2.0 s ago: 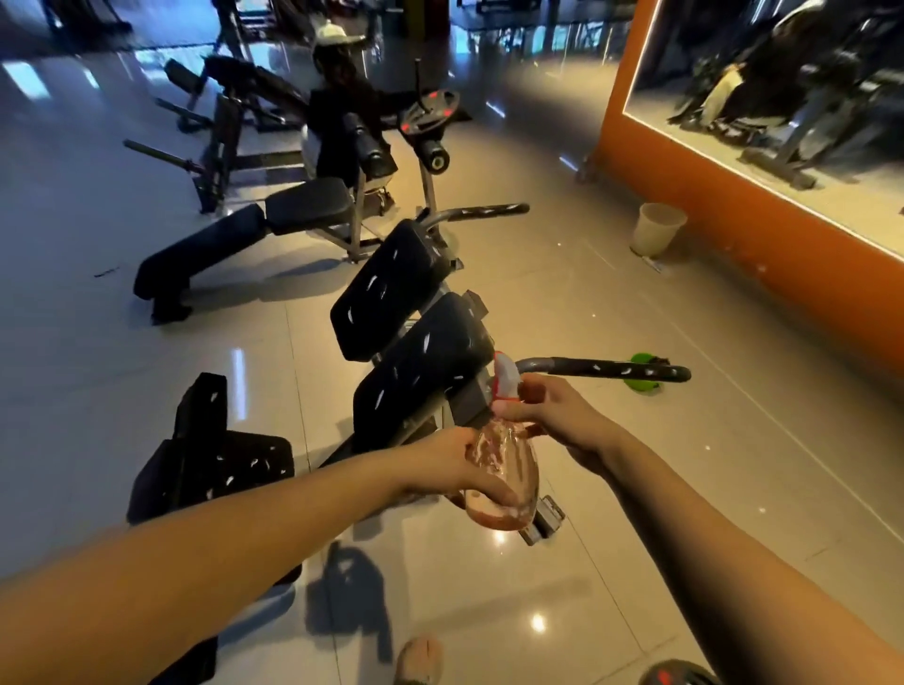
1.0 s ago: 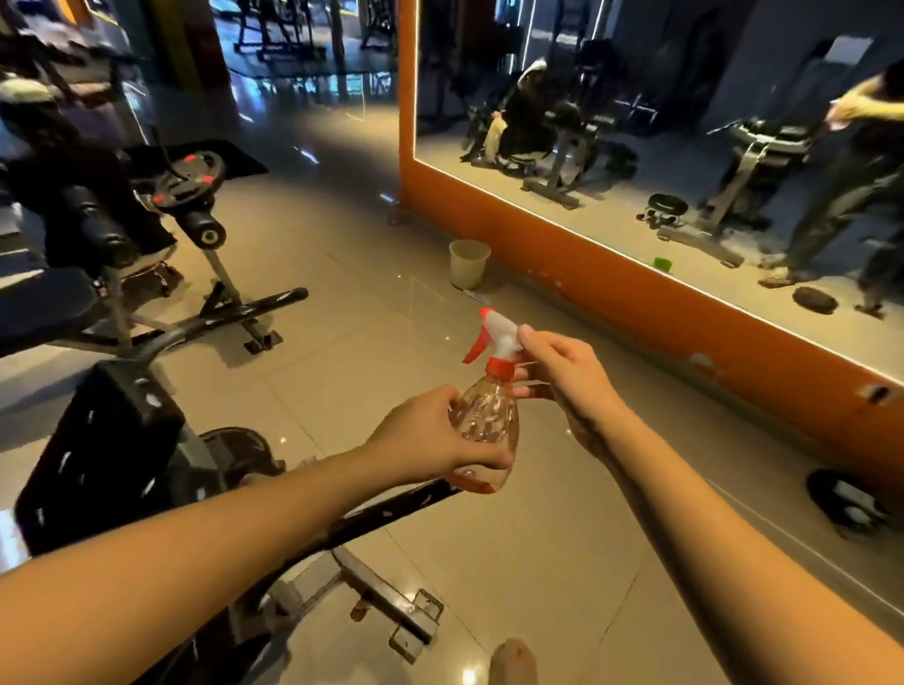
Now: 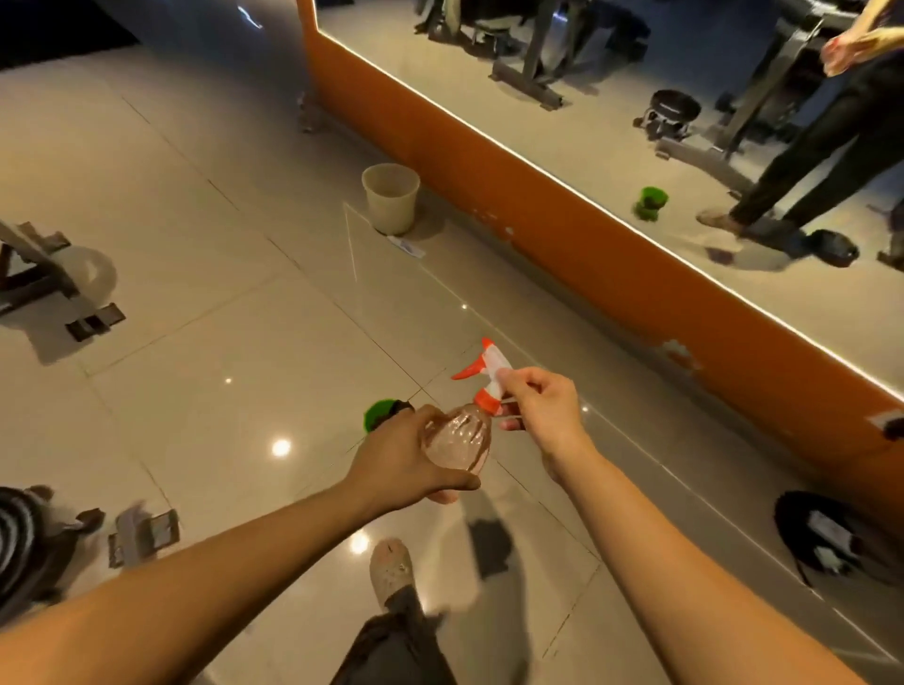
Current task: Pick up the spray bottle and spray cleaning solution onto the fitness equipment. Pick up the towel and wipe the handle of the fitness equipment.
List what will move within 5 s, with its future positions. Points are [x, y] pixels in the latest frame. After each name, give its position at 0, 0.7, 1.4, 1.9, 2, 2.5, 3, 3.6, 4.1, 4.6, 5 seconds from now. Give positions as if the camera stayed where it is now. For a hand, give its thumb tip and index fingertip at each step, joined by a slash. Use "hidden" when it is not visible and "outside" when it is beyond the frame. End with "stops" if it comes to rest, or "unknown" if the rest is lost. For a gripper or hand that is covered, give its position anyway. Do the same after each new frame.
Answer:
reddish-brown towel: [400, 410] [400, 410] [408, 424] [404, 403] [403, 397] [413, 377] [424, 345] [410, 182] [369, 108] [283, 48] [240, 205]
left hand: [486, 482]/[454, 423] [457, 423]/[447, 417] [410, 409]/[409, 410] [397, 383]/[400, 384] [397, 376]/[400, 376] [389, 354]/[392, 354] [388, 339]/[386, 335] [389, 249]/[403, 262] [252, 102]/[248, 105] outside [132, 316]/[137, 291]
right hand: [501, 375]/[495, 385] [472, 386]/[474, 391] [445, 404]/[447, 406] [424, 391]/[423, 386] [413, 393]/[410, 378] [420, 358]/[421, 364] [426, 313]/[423, 321] [424, 98]/[411, 106] [436, 25]/[432, 25] outside [244, 53]/[219, 37]

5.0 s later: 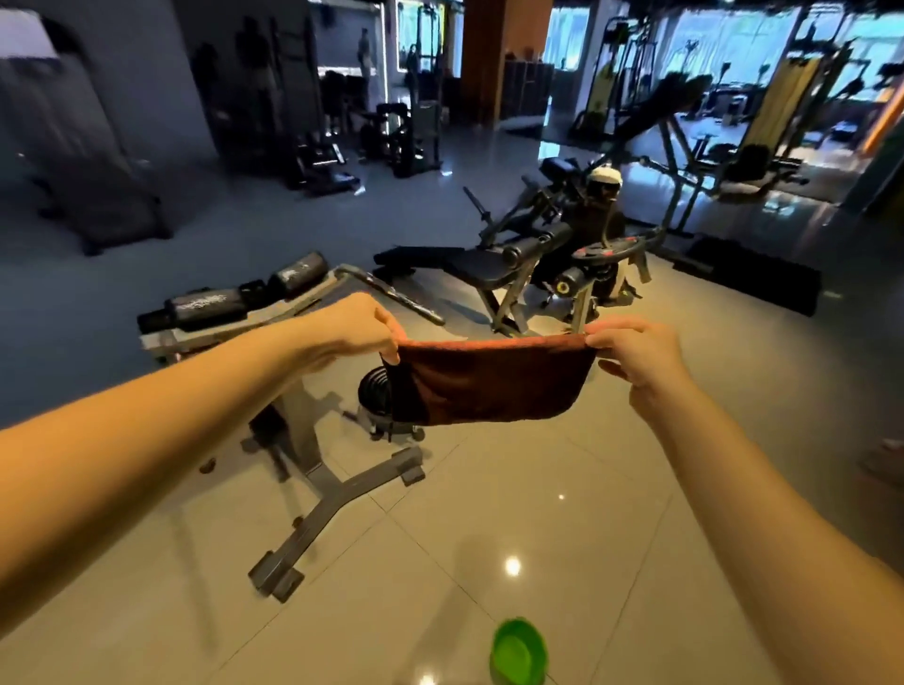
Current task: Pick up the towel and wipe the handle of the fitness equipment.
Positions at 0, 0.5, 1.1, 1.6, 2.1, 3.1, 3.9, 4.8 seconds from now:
reddish-brown towel: [489, 380] [281, 362] [186, 337] [256, 304] [285, 306] [272, 317] [268, 305] [243, 329]
left hand: [392, 360]/[403, 357] [175, 322]/[186, 330] [98, 297]/[102, 305] [211, 278]/[215, 278] [277, 279]/[279, 271] [244, 301]/[238, 303] [253, 312]/[245, 293] [225, 323]/[222, 322]
right hand: [590, 343]/[582, 330] [366, 327]/[371, 332] [264, 279]/[263, 282] [285, 270]/[277, 269] [277, 265]/[273, 280] [287, 293]/[288, 284] [293, 291]/[271, 280] [247, 308]/[252, 318]

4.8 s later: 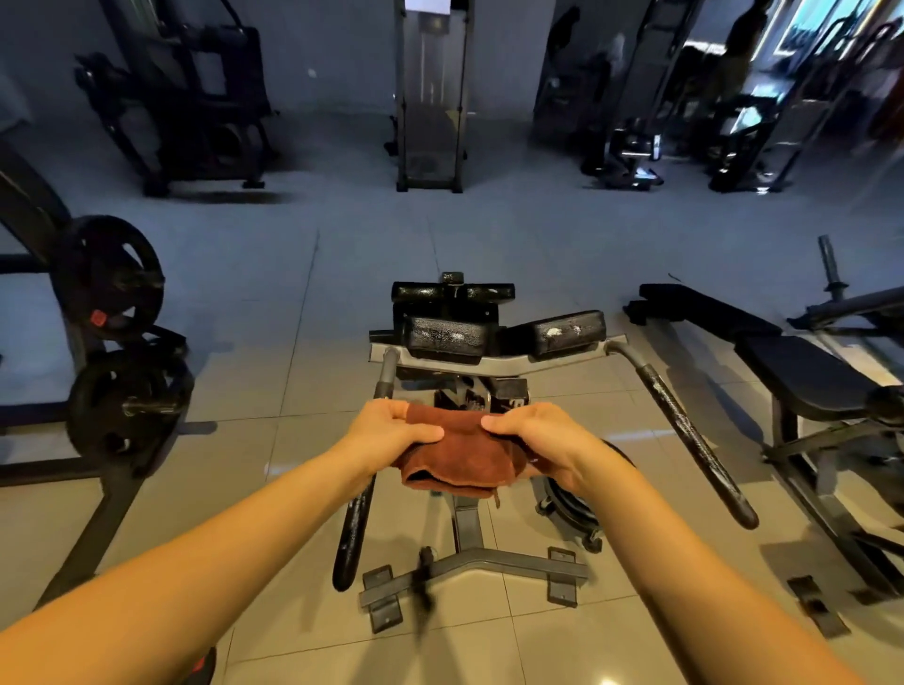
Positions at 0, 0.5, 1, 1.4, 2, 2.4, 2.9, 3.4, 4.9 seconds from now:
reddish-brown towel: [460, 451] [403, 459] [349, 463] [341, 441] [351, 392] [365, 405] [364, 417] [368, 404] [332, 566]
left hand: [444, 432]/[441, 422] [400, 418]/[384, 415] [338, 444]/[338, 422] [346, 418]/[348, 420] [358, 392]/[350, 386] [371, 397]/[364, 396] [368, 407]/[363, 392] [373, 395]/[366, 380] [338, 558]/[330, 530]
right hand: [480, 424]/[479, 434] [410, 426]/[416, 446] [362, 442]/[355, 438] [357, 430]/[362, 423] [385, 384]/[395, 402] stops

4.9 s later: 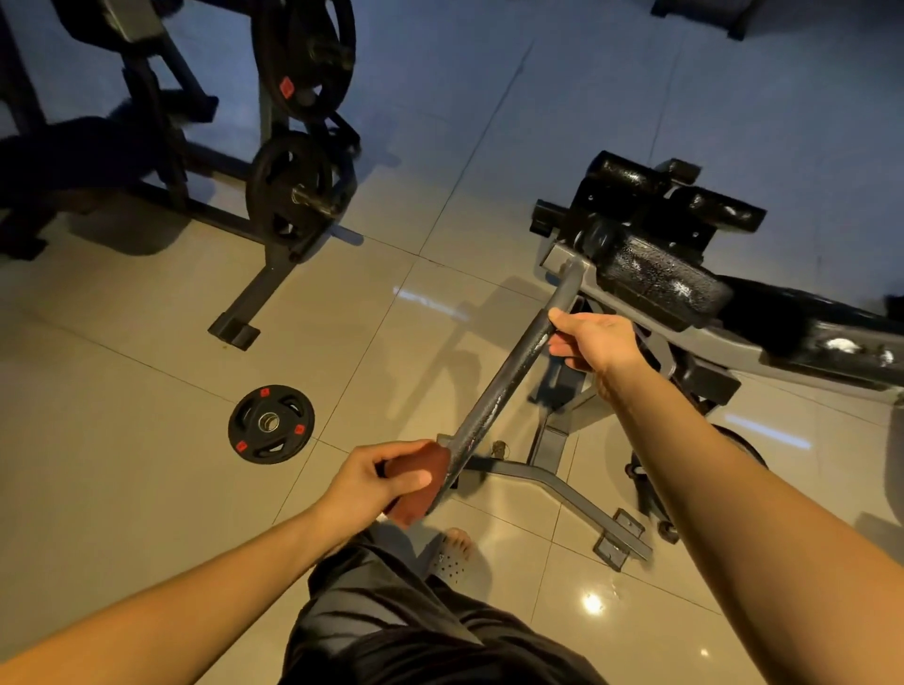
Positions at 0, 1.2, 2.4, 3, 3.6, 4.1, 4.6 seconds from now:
reddish-brown towel: [417, 480] [477, 399] [525, 339] [516, 320] [512, 330] [475, 388] [432, 456]
left hand: [425, 477]/[427, 442] [487, 391]/[489, 361] [539, 332]/[527, 302] [525, 314]/[521, 293] [519, 324]/[514, 300] [484, 386]/[480, 356] [446, 450]/[444, 416]
right hand: [550, 313]/[552, 325] [546, 315]/[549, 329] [542, 306]/[546, 325] stops

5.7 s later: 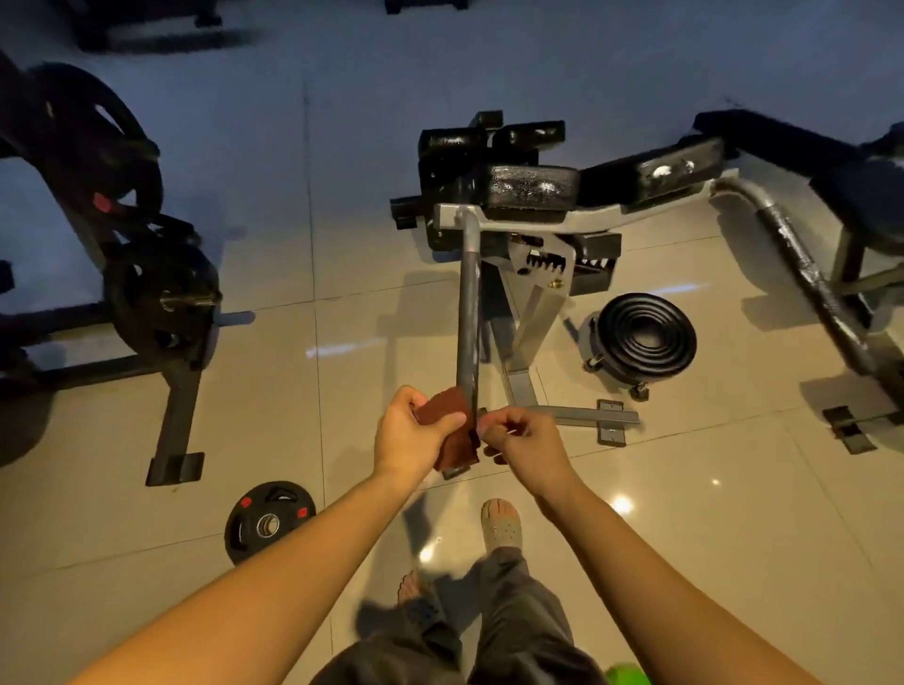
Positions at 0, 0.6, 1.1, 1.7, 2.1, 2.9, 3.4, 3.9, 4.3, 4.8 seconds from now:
reddish-brown towel: [449, 428] [468, 448] [483, 438] [479, 415] [475, 413] [480, 394] [477, 370] [476, 364] [476, 281] [474, 264]
left hand: [465, 412]/[434, 407] [472, 446]/[459, 419] [479, 452]/[477, 439] [459, 429]/[458, 431] [460, 439]/[467, 441] [464, 443]/[443, 463] [463, 443]/[455, 457] [464, 441]/[455, 444] stops
right hand: [486, 428]/[477, 429] [496, 432]/[494, 433] [493, 416]/[498, 413] [473, 408]/[477, 398] [464, 422]/[472, 401] [469, 395]/[476, 385] [471, 371]/[471, 364] [469, 365]/[471, 359] [469, 285]/[472, 281] [472, 264]/[471, 261]

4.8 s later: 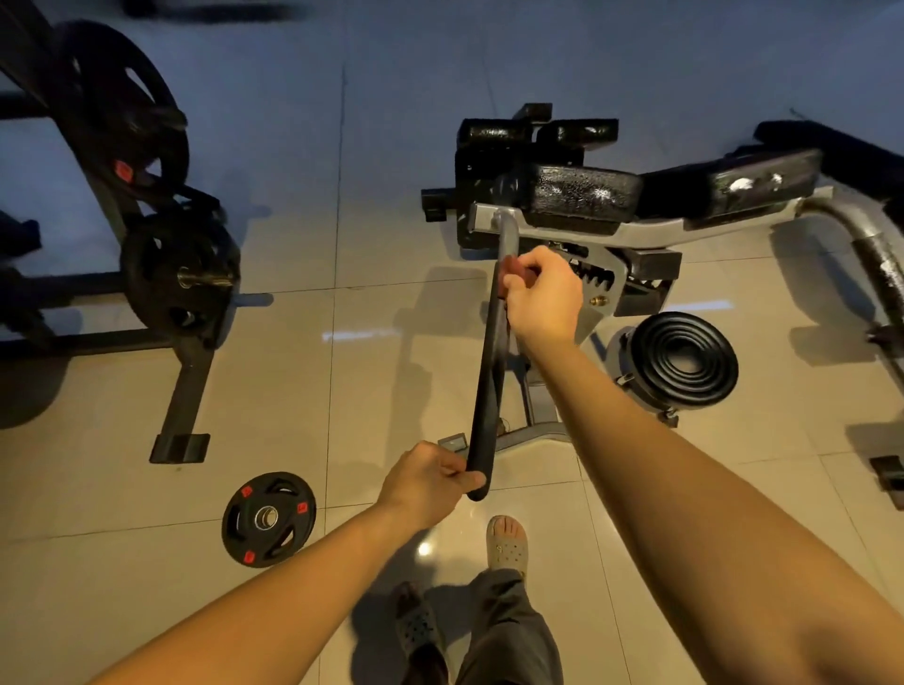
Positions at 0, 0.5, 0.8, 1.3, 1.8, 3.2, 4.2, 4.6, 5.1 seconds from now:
reddish-brown towel: [514, 277] [515, 303] [506, 430] [505, 378] [509, 339] [505, 434] [508, 437] [505, 463] [507, 441]
right hand: [512, 276]/[511, 273] [512, 302]/[508, 299] [496, 430]/[500, 424] [497, 382]/[500, 378] [503, 340]/[502, 333] [504, 424]/[505, 416] [501, 423]/[505, 419] [500, 458]/[505, 454] [500, 434]/[502, 430]

